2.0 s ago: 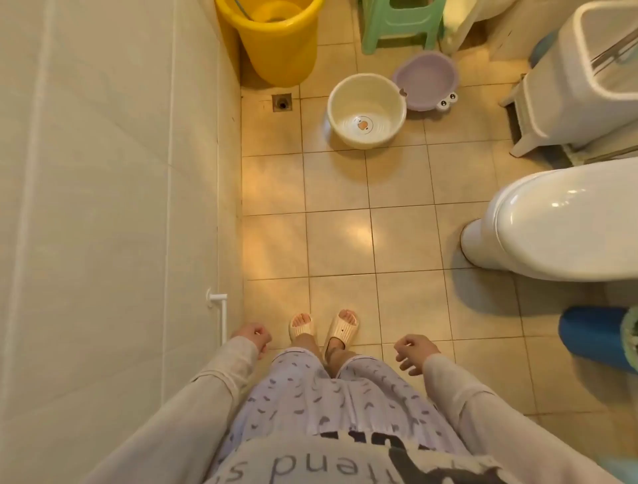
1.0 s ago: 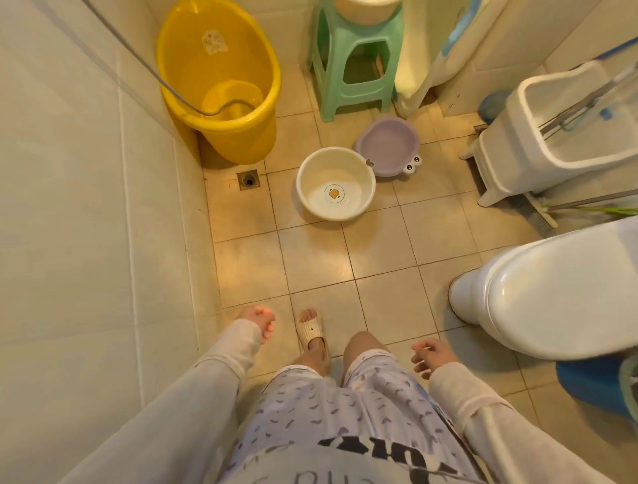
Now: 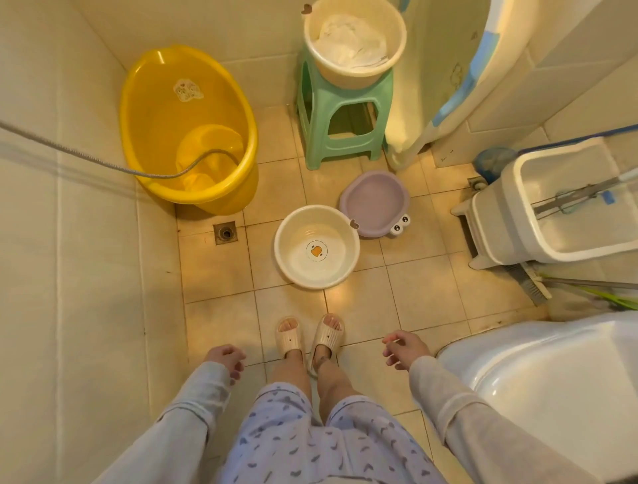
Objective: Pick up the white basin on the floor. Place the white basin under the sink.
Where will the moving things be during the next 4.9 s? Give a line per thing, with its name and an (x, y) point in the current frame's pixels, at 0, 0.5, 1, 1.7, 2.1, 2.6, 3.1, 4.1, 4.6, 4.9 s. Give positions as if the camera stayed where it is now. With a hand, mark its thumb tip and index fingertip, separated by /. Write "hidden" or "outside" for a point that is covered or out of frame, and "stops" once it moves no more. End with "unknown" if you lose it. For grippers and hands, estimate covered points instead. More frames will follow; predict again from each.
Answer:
white basin with duck print: (317, 247) (317, 247) (318, 242) (319, 245) (337, 246) (371, 271) (411, 401) outside outside outside
left hand: (241, 356)/(244, 362) (274, 275)/(278, 277) (286, 261)/(281, 263) (274, 259)/(273, 259) (265, 262)/(268, 259) (290, 252)/(290, 254) (364, 312)/(363, 311) outside outside outside
right hand: (393, 347)/(384, 345) (366, 290)/(362, 289) (346, 267)/(353, 267) (360, 267)/(365, 262) (398, 283)/(401, 272) (425, 337)/(436, 325) outside outside outside outside

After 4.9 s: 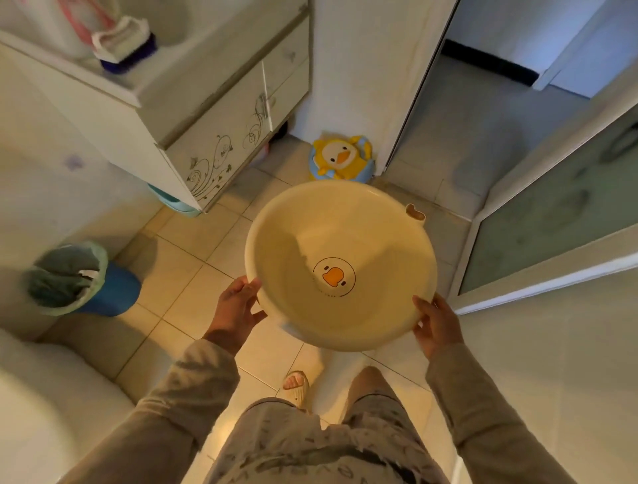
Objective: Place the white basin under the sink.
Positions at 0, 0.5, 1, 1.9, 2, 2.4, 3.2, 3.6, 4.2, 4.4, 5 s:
white basin with duck print: (341, 265) (365, 170) (340, 133) (297, 150) (295, 158) (286, 198) (258, 187) (254, 183) (261, 180) stops
left hand: (261, 282)/(259, 286) (300, 216)/(304, 217) (295, 190)/(298, 190) (281, 208)/(280, 204) (281, 213)/(280, 210) (275, 239)/(274, 234) (253, 215)/(246, 212) (253, 212)/(243, 218) (297, 243)/(299, 247) (315, 250)/(318, 254) (331, 245)/(329, 246)
right hand: (411, 300)/(416, 285) (417, 192)/(416, 183) (382, 144)/(379, 137) (338, 156)/(336, 159) (334, 163)/(331, 164) (320, 200)/(318, 199) (283, 182)/(281, 180) (277, 182)/(277, 184) (339, 181)/(338, 183) (358, 172)/(357, 175) (359, 151)/(359, 153)

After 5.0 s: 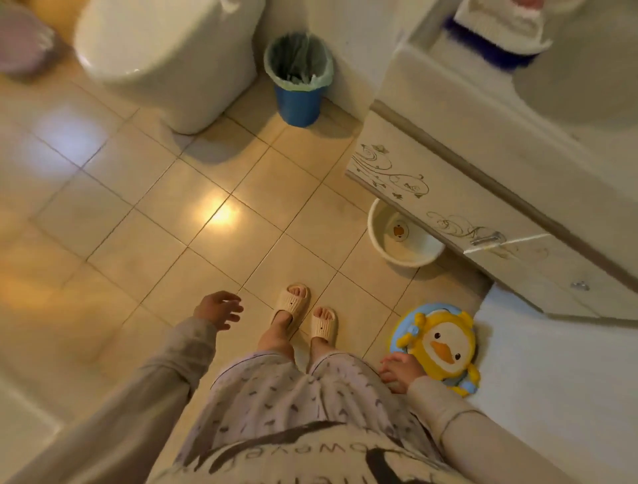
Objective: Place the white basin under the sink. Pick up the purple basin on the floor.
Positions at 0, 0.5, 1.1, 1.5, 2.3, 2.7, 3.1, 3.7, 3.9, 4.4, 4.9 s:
left hand: (234, 304)/(240, 303) (222, 448)/(229, 442) (105, 388)/(117, 381) outside outside outside outside outside outside outside outside
right hand: (387, 368)/(381, 367) (334, 304)/(328, 305) (220, 252)/(215, 256) (179, 209)/(179, 213) outside outside outside outside outside outside outside/(1, 10)

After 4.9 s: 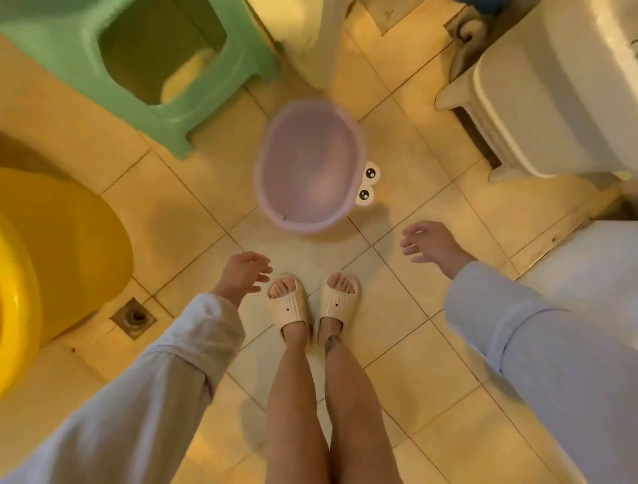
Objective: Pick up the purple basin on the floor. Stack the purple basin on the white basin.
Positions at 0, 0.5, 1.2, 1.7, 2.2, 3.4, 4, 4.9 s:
purple basin with frog eyes: (311, 166) (311, 162) (323, 224) (443, 391) outside outside outside outside
left hand: (263, 262)/(270, 260) (286, 218)/(283, 219) (227, 268)/(230, 264) (97, 474)/(105, 369) outside/(422, 458) outside outside outside
right hand: (407, 236)/(400, 234) (362, 160)/(373, 151) (401, 256)/(410, 252) outside/(637, 481) outside outside outside outside

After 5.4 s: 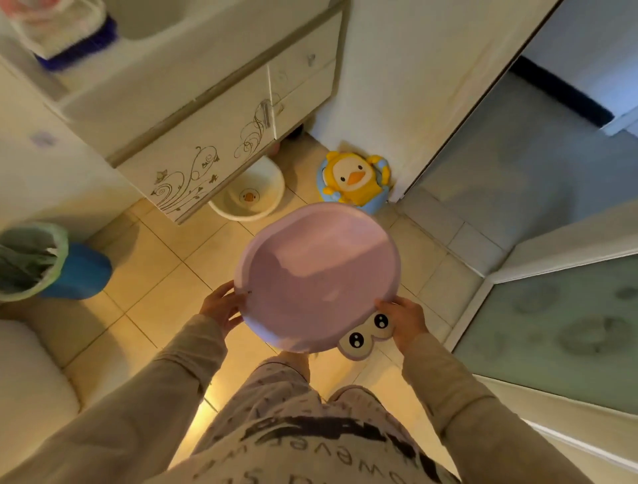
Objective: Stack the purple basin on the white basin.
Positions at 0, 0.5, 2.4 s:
purple basin with frog eyes: (318, 277) (305, 199) (247, 184)
left hand: (249, 301)/(244, 283) (249, 229)/(240, 220) (242, 213)/(241, 209)
right hand: (373, 303)/(377, 297) (360, 209)/(362, 210) (268, 182)/(270, 182)

